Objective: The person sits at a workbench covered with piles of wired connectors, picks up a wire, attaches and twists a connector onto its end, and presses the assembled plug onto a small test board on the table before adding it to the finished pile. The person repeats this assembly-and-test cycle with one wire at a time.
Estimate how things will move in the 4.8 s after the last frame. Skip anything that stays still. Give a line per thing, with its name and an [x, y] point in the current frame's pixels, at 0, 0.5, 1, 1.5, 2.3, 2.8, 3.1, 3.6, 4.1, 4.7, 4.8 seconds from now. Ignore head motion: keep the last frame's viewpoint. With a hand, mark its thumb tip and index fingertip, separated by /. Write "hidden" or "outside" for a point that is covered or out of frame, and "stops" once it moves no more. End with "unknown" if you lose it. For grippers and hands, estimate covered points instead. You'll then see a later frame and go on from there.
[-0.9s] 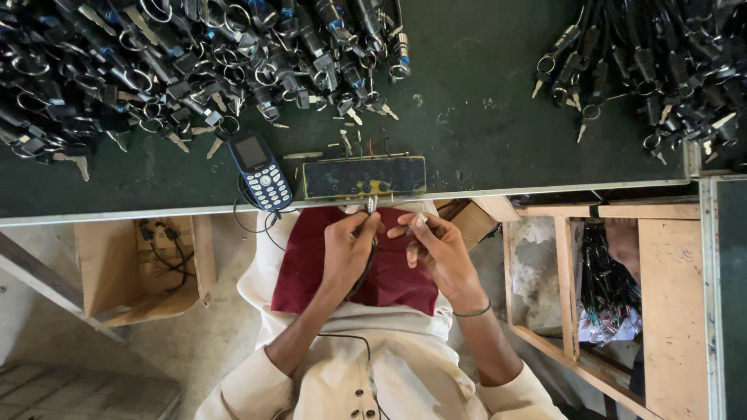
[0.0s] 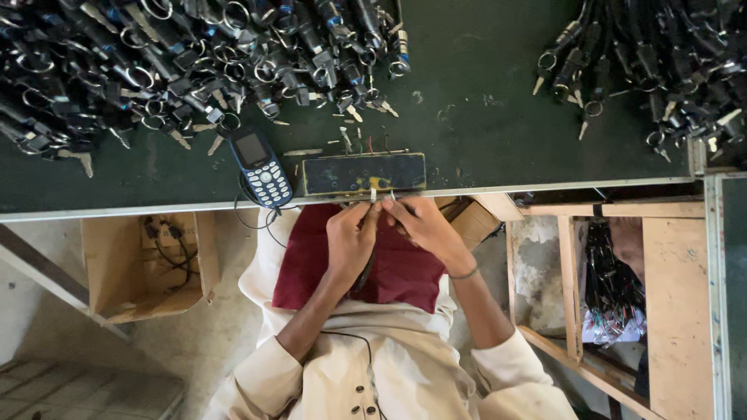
black wired key switch with white connector: [366, 262] [365, 264] [368, 254] [361, 253] [356, 254] [347, 251] [386, 264] [383, 254] [377, 250] [373, 246] [374, 237]
left hand: [377, 205]/[374, 214] [363, 204]/[362, 209] [362, 210]/[361, 216] [358, 206]/[354, 211] [349, 202]/[346, 219] [349, 194]/[351, 208] [345, 235]/[348, 223] [409, 272]/[404, 253] [415, 264]/[407, 233] [399, 267]/[401, 231] [400, 267]/[408, 231]
right hand: [388, 202]/[392, 225] [380, 204]/[378, 217] [378, 205]/[375, 210] [378, 204]/[374, 208] [387, 238]/[376, 236] [366, 272]/[356, 253] [424, 272]/[422, 278] [471, 262]/[457, 249] [444, 226]/[434, 213] [418, 238]/[404, 217] [425, 227]/[418, 205]

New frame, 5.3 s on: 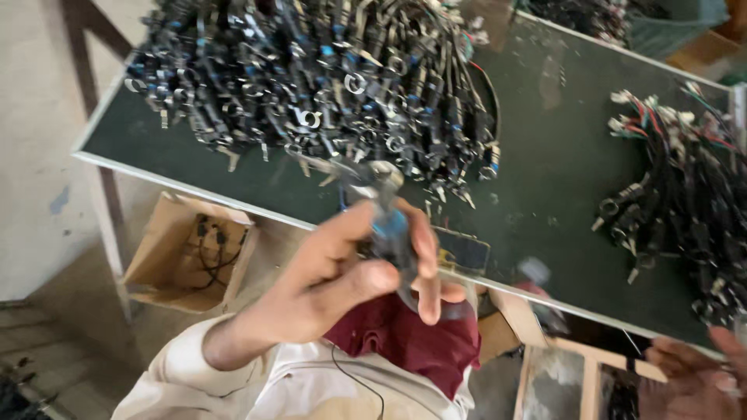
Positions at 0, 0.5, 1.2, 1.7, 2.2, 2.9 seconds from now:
black wired key switch with white connector: [392, 239] [222, 10] outside outside hidden hidden
black wired key switch with white connector: hidden hidden [675, 233] hidden hidden [465, 309]
left hand: [415, 291]/[435, 256] [204, 33]/[236, 8] [258, 163]/[268, 173] outside outside [451, 308]/[464, 294]
right hand: [686, 346]/[682, 325] [642, 330]/[635, 317] [640, 232]/[702, 231] unknown

